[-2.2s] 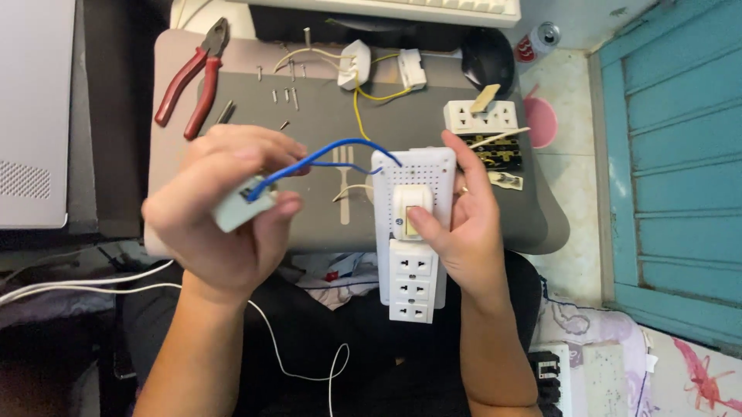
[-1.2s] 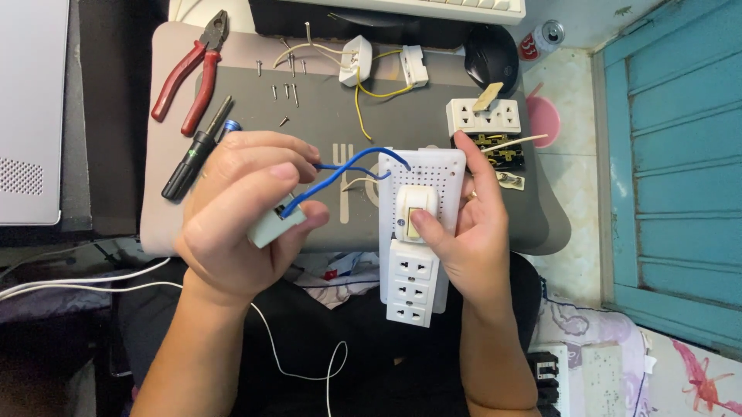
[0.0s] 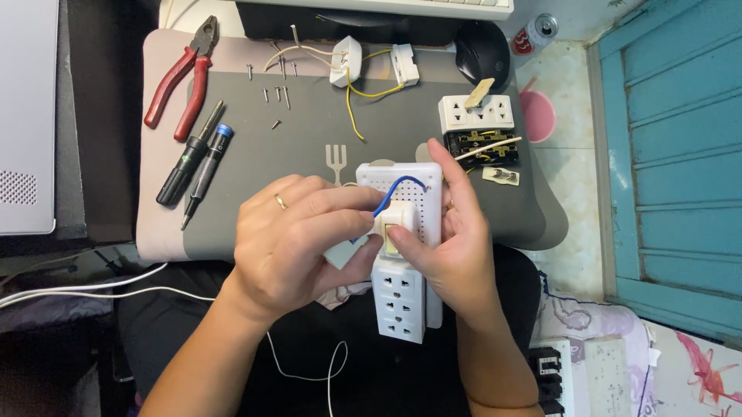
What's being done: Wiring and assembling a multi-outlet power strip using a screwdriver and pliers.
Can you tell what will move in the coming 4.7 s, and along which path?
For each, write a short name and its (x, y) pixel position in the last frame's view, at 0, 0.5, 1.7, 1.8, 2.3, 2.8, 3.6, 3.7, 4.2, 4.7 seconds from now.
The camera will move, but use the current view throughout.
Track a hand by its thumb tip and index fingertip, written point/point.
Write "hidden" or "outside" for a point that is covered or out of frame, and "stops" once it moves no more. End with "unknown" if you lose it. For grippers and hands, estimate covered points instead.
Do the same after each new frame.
white outlet board with switch and sockets: (401, 250) (403, 250) (396, 281) (403, 269) (398, 275) (408, 272) (422, 236) (417, 240) (396, 257) (411, 259)
cream fuse holder with blue wires: (354, 237) (366, 238) (377, 234) (381, 226) (404, 221) (417, 218) (434, 178) (428, 184) (402, 202) (416, 202)
left hand: (382, 235)/(363, 219) (393, 240)/(378, 226) (402, 252)/(394, 209) (388, 245)/(382, 216) (401, 246)/(398, 208) (410, 241)/(394, 208) (197, 99)/(200, 92) (176, 104)/(182, 98) (284, 131)/(275, 124) (271, 133)/(269, 123)
right hand: (389, 229)/(432, 145) (393, 226)/(434, 144) (385, 245)/(383, 189) (402, 234)/(398, 181) (429, 232)/(403, 185) (439, 227)/(414, 187) (451, 183)/(436, 156) (443, 188)/(427, 162) (413, 211)/(397, 174) (433, 212)/(408, 176)

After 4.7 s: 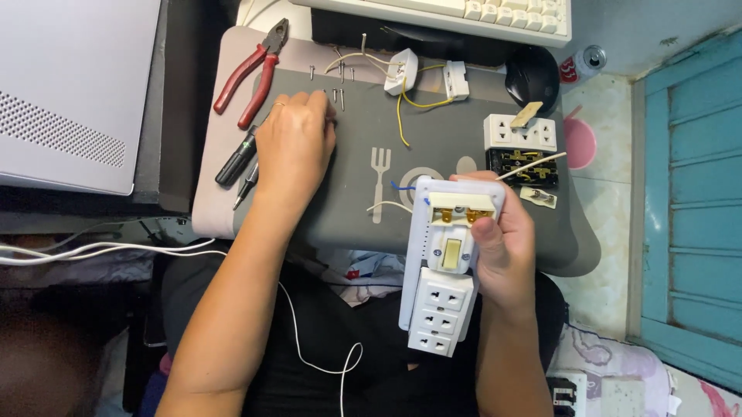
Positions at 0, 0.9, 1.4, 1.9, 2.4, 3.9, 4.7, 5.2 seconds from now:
white outlet board with switch and sockets: (449, 263) (450, 264) (457, 269) (469, 268) (444, 257) (448, 253) (453, 257) (456, 254)
cream fuse holder with blue wires: (460, 210) (461, 209) (468, 213) (481, 212) (454, 206) (468, 199) stops
blue-capped precision screwdriver: (250, 181) (250, 181) (250, 181) (250, 181) (250, 181) (250, 181) (275, 161) (369, 151)
small metal screw: hidden hidden hidden hidden (390, 154) hidden (365, 173) (365, 173)
left hand: (321, 130)/(322, 121) (316, 110)/(310, 101) (320, 63)/(329, 65) (296, 41)/(305, 42) (391, 156)/(378, 164) (362, 176)/(365, 174) (276, 165)/(264, 157) (362, 159)/(365, 144)
right hand: (479, 220)/(452, 185) (483, 223)/(457, 186) (490, 224)/(463, 189) (504, 224)/(472, 190) (473, 213)/(452, 182) (479, 210)/(469, 171) (487, 207)/(474, 171) (488, 208)/(478, 173)

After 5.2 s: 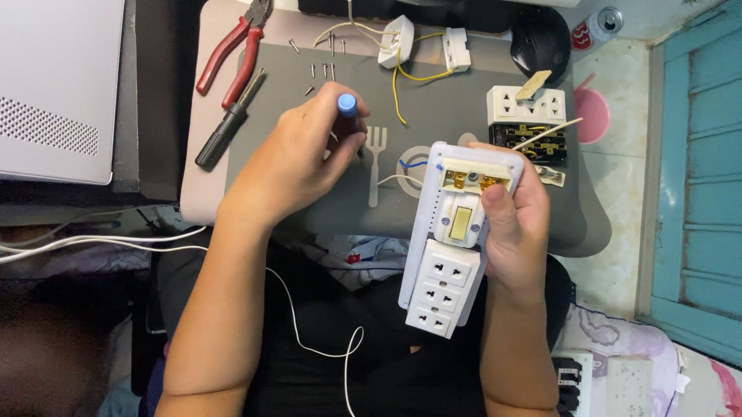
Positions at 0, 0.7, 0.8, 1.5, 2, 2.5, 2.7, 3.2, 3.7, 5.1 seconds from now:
white outlet board with switch and sockets: (457, 236) (449, 239) (449, 239) (448, 239) (427, 251) (418, 260) (419, 260) (424, 259) (433, 247) (472, 220)
cream fuse holder with blue wires: (475, 177) (467, 179) (466, 179) (465, 179) (436, 190) (422, 198) (424, 197) (431, 195) (441, 194) (500, 169)
blue-capped precision screwdriver: (350, 125) (339, 121) (349, 127) (336, 116) (284, 140) (337, 189) (345, 188) (368, 195) (419, 216) (263, 145)
small metal screw: (362, 154) (363, 158) (361, 159) (364, 151) (388, 160) (424, 197) (425, 195) (430, 194) hidden hidden
left hand: (355, 137)/(357, 120) (351, 138)/(353, 105) (352, 143)/(360, 113) (342, 134)/(345, 99) (315, 149)/(276, 111) (369, 197)/(340, 166) (376, 200)/(352, 164) (391, 205)/(380, 172) (416, 248)/(409, 228) (249, 163)/(240, 154)
right hand: (491, 186)/(481, 149) (482, 189)/(467, 152) (483, 188)/(467, 153) (481, 189)/(468, 154) (451, 198)/(431, 167) (438, 203)/(417, 173) (439, 203)/(419, 172) (446, 198)/(425, 170) (447, 209)/(454, 167) (501, 184)/(525, 147)

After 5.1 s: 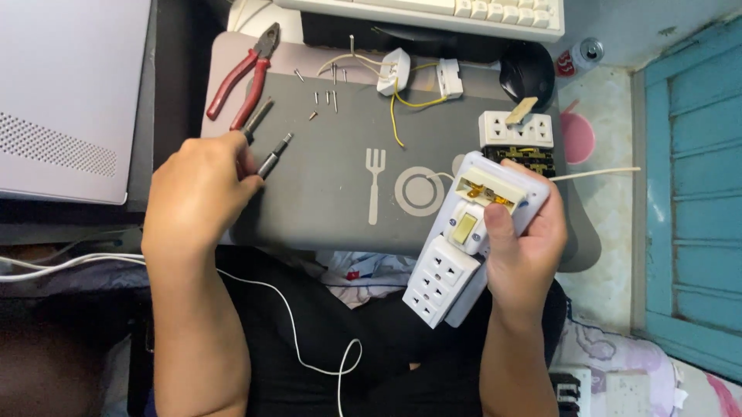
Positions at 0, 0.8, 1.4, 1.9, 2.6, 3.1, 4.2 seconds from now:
white outlet board with switch and sockets: (465, 237) (447, 236) (449, 234) (455, 233) (505, 230) (513, 230) (539, 228)
cream fuse holder with blue wires: (489, 189) (461, 191) (462, 192) (465, 193) (498, 206) (502, 207) (510, 228)
black-handled screwdriver: (252, 125) (293, 181) (395, 214) (407, 220) (417, 223) (420, 225) (442, 245)
left hand: (251, 185)/(243, 177) (312, 183)/(316, 170) (382, 217)/(380, 212) (402, 235)/(393, 223) (422, 227)/(437, 220) (432, 238)/(430, 225) (439, 249)/(441, 245)
right hand: (490, 203)/(512, 168) (464, 208)/(478, 168) (459, 210)/(486, 170) (466, 214)/(496, 169) (488, 233)/(535, 191) (490, 235)/(537, 194) (499, 263)/(537, 225)

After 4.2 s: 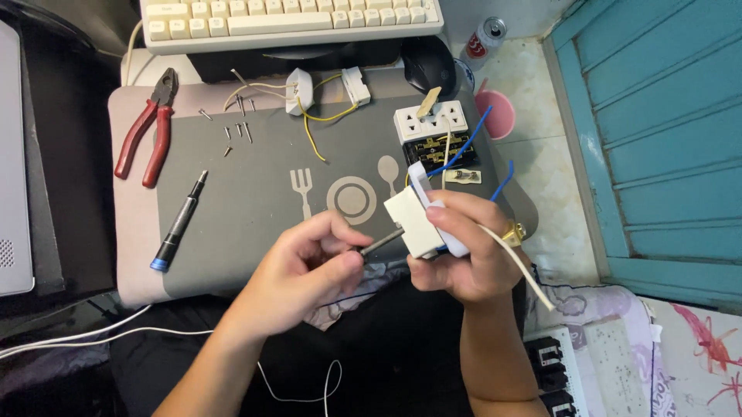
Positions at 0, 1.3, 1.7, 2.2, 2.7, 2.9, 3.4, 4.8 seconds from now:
white outlet board with switch and sockets: (438, 217) (427, 217) (420, 220) (421, 218) (493, 207) (514, 205) (559, 225) (356, 271)
cream fuse holder with blue wires: (413, 222) (406, 223) (401, 226) (401, 225) (549, 146) (559, 133) (601, 140) (367, 209)
black-handled screwdriver: (357, 254) (353, 259) (350, 258) (346, 257) (180, 175) (182, 175) (150, 192) (150, 192)
beige fuse cover: (429, 102) (429, 102) (429, 102) (429, 102) (429, 102) (429, 102) (429, 102) (351, 227)
left hand: (358, 258)/(363, 252) (358, 250)/(368, 253) (356, 255)/(372, 259) (367, 260)/(380, 256) (186, 191)/(172, 181) (185, 192)/(171, 179) (368, 153)/(375, 140) (338, 230)/(329, 233)
right hand: (410, 259)/(437, 214) (404, 258)/(428, 215) (401, 263)/(418, 220) (399, 263)/(420, 220) (578, 163)/(568, 127) (598, 147)/(567, 116) (635, 150)/(597, 108) (392, 190)/(367, 187)

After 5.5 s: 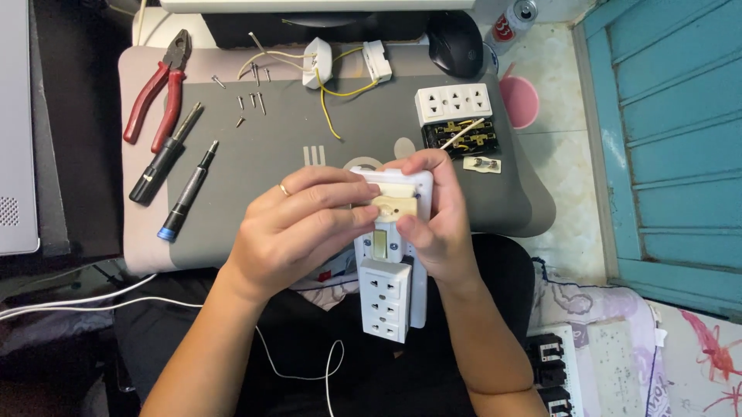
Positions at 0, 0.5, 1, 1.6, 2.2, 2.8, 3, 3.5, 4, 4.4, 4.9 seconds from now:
white outlet board with switch and sockets: (390, 255) (392, 256) (392, 264) (401, 270) (403, 268) (407, 259) (412, 243) (412, 242) (417, 236) (415, 240) (416, 248)
cream fuse holder with blue wires: (394, 192) (396, 198) (404, 202) (405, 206) (407, 209) (414, 212) (417, 230) (397, 253) (409, 246) (408, 252) (410, 264)
beige fuse cover: (393, 208) (394, 215) (404, 216) (407, 224) (409, 232) (412, 233) (410, 256) (390, 277) (409, 279) (405, 281) (400, 287)
left hand: (373, 218)/(369, 213) (367, 220)/(368, 217) (372, 223)/(378, 216) (367, 247)/(380, 229) (363, 261)/(382, 235) (382, 241)/(379, 237) (385, 251)/(377, 220) (365, 260)/(379, 235) (383, 263)/(383, 241) (374, 264)/(376, 251) (365, 268)/(368, 260)
right hand: (400, 221)/(406, 172) (411, 228)/(413, 177) (406, 224)/(412, 190) (401, 229)/(414, 205) (399, 238)/(425, 206) (406, 236)/(437, 214) (407, 263)/(451, 237) (387, 291)/(422, 269) (437, 316)/(439, 260) (429, 313)/(441, 265) (413, 326)/(448, 273)

